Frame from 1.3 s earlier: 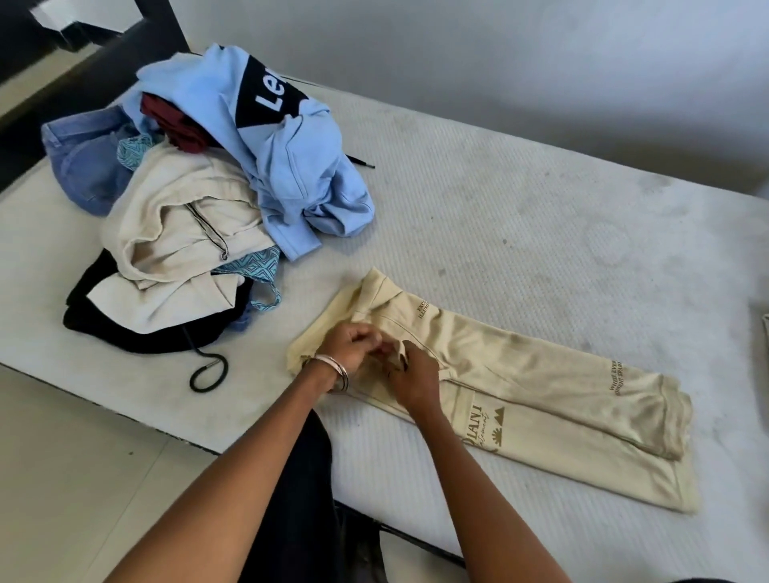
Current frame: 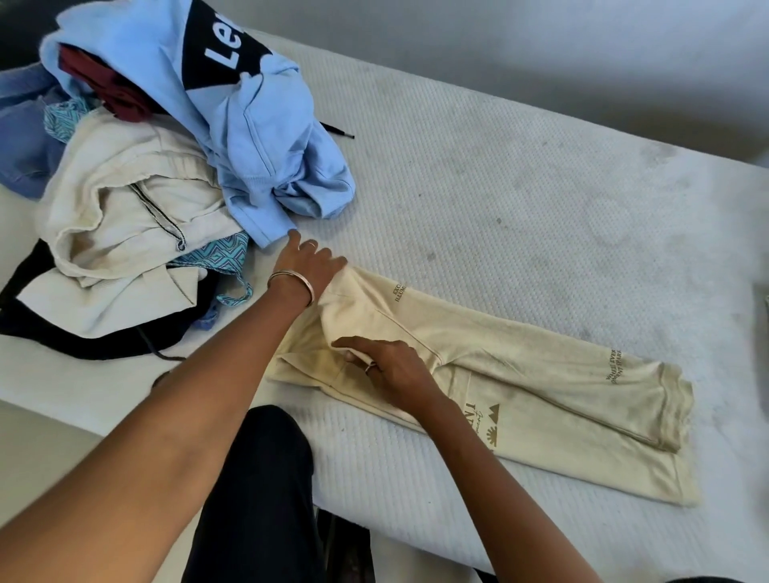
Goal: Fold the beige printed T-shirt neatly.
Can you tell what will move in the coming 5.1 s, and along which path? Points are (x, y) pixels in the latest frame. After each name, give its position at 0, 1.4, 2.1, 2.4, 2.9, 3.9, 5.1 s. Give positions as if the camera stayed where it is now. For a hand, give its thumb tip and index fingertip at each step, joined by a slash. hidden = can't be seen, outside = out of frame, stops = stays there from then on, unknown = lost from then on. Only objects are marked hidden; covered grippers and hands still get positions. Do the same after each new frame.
beige printed T-shirt: (493, 382) (487, 385) (481, 381) (468, 374) (481, 379) (436, 365) (451, 369)
left hand: (327, 278)/(340, 259) (414, 350)/(415, 325) (441, 393)/(467, 359) (523, 397)/(534, 374) (576, 392)/(576, 405) (512, 354)/(508, 371) (585, 409)/(596, 345)
right hand: (348, 355)/(336, 342) (430, 356)/(437, 322) (588, 401)/(604, 372) (681, 407)/(699, 396) (693, 412)/(698, 401) (501, 405)/(497, 387) (650, 404)/(624, 409)

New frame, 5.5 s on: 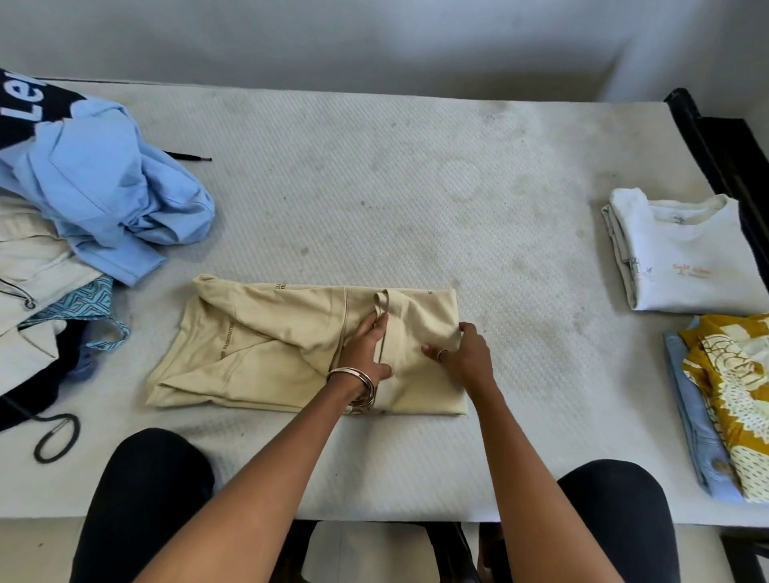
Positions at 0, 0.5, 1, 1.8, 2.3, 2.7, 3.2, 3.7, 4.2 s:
beige printed T-shirt: (312, 346) (302, 345) (260, 337) (233, 343) (237, 258) (356, 351) (356, 362) (516, 350) (768, 245)
left hand: (390, 373)/(382, 316) (418, 321)/(415, 324) (244, 320)/(243, 313) (243, 343)/(239, 329) (186, 262)/(260, 259) (325, 363)/(303, 348) (316, 365)/(314, 362) (472, 336)/(450, 308) (679, 234)/(650, 198)
right hand: (426, 343)/(456, 330) (415, 334)/(414, 334) (373, 335)/(365, 327) (282, 319)/(298, 331) (252, 305)/(234, 268) (353, 402)/(357, 384) (384, 358)/(403, 361) (544, 351)/(550, 330) outside

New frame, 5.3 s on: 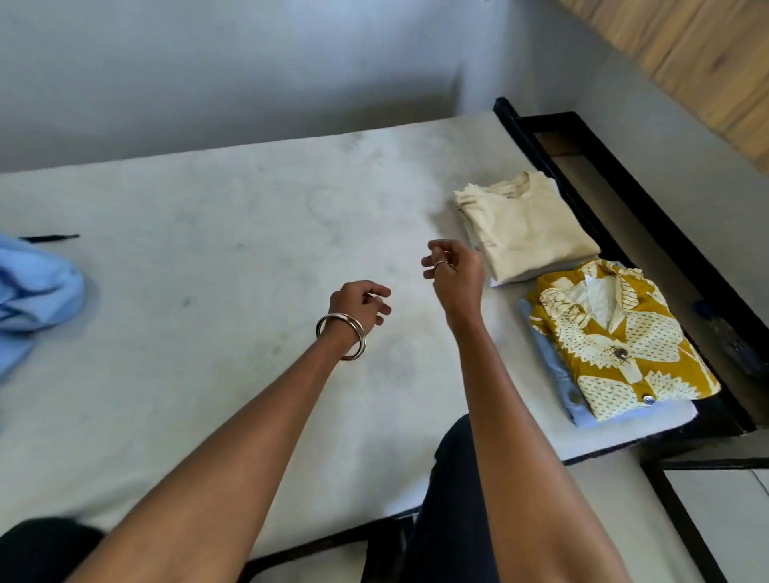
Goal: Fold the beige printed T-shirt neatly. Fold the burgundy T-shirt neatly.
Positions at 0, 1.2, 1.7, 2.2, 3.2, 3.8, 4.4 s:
burgundy T-shirt: outside outside outside outside outside (119, 294) (82, 425)
left hand: (369, 303)/(387, 297) outside outside unknown
right hand: (438, 257)/(429, 250) outside outside outside unknown

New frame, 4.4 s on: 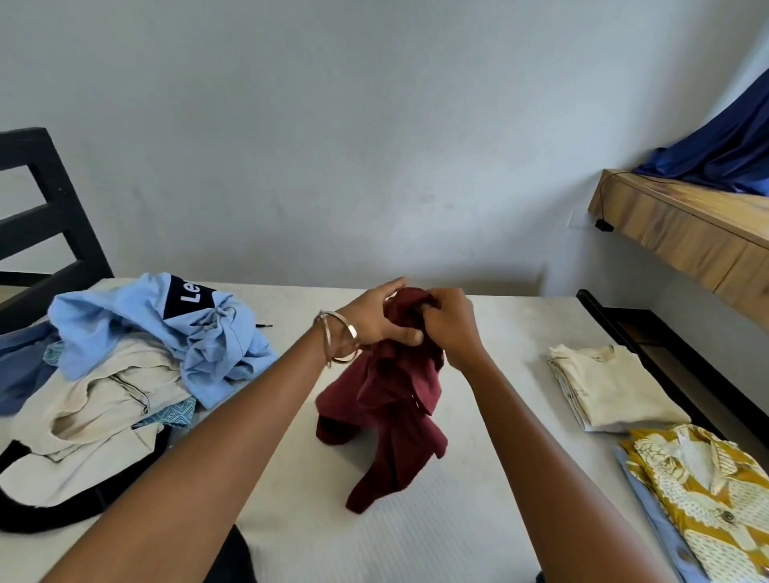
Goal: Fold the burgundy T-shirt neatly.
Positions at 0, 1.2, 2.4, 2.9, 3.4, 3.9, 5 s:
burgundy T-shirt: (390, 397) (396, 438) (375, 411) (379, 409) (381, 390) (375, 398) (377, 402)
left hand: (420, 340)/(417, 286) (315, 393)/(301, 375) (302, 505)/(297, 470) (297, 473)/(292, 464) (300, 406)/(281, 399) (299, 442)/(280, 460) (359, 468)/(366, 429)
right hand: (425, 313)/(409, 312) (485, 399)/(496, 385) (513, 501)/(496, 502) (518, 473)/(508, 474) (501, 430)/(516, 447) (457, 462)/(459, 469) (457, 436)/(473, 429)

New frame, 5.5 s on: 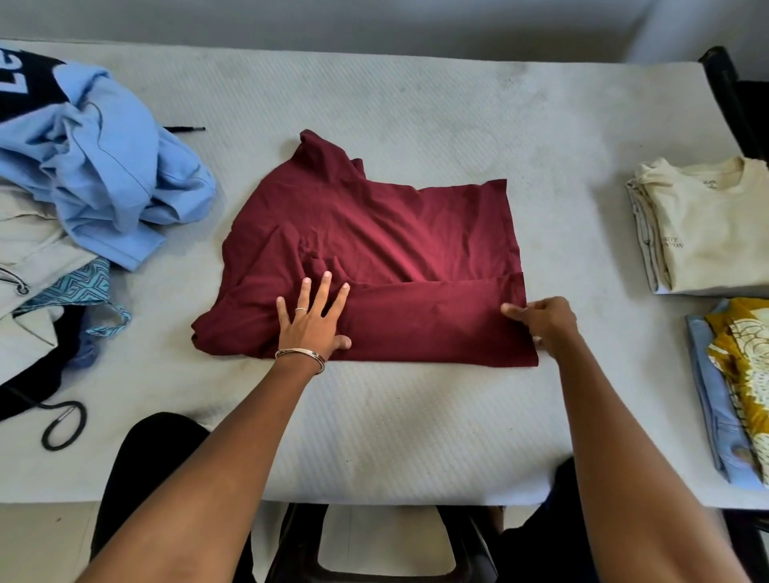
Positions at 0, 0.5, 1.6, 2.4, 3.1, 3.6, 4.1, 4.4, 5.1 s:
burgundy T-shirt: (373, 264) (381, 273) (355, 266) (365, 267) (370, 273) (366, 272) (369, 274) (368, 268) (395, 281)
left hand: (351, 340)/(344, 282) (262, 323)/(216, 319) (212, 326)/(208, 318) (209, 345)/(220, 320) (270, 310)/(263, 304) (257, 295)/(248, 303) (326, 349)/(343, 311) (323, 346)/(366, 319) (339, 221)/(366, 170)
right hand: (502, 307)/(525, 323) (459, 301)/(475, 284) (381, 310)/(359, 309) (362, 261)/(371, 274) (354, 261)/(374, 253) (356, 251)/(367, 249) (470, 314)/(487, 291) (425, 323)/(435, 294) (471, 206)/(472, 188)

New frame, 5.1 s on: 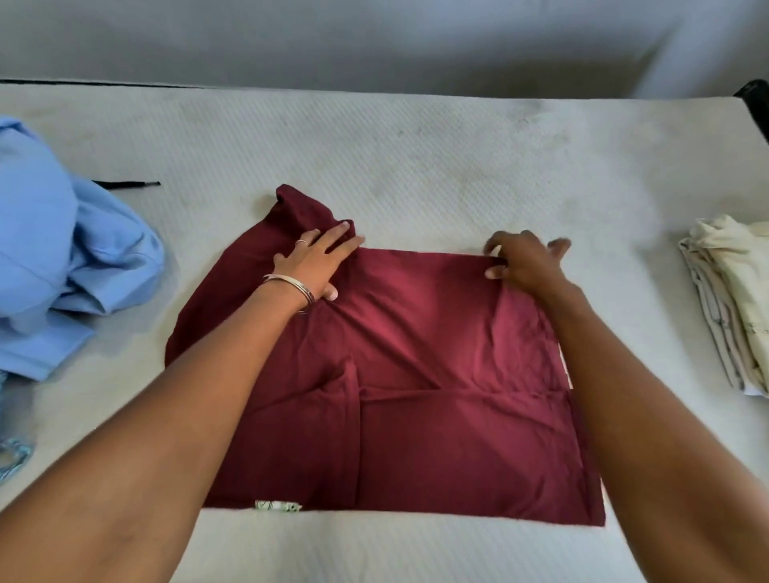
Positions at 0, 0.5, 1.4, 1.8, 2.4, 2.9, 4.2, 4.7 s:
burgundy T-shirt: (396, 373) (395, 372) (372, 419) (371, 418) (378, 430) (365, 401) (379, 412) (365, 421)
left hand: (326, 298)/(358, 235) (332, 274)/(335, 238) (285, 430)/(285, 398) (238, 452)/(239, 427) (152, 406)/(193, 342) (148, 319)/(162, 311) (197, 424)/(241, 375) (235, 410)/(249, 383)
right hand: (489, 276)/(489, 253) (479, 271)/(478, 249) (582, 426)/(560, 415) (485, 472)/(466, 442) (267, 433)/(272, 422) (332, 358)/(343, 324) (299, 450)/(310, 396) (280, 429)/(272, 394)

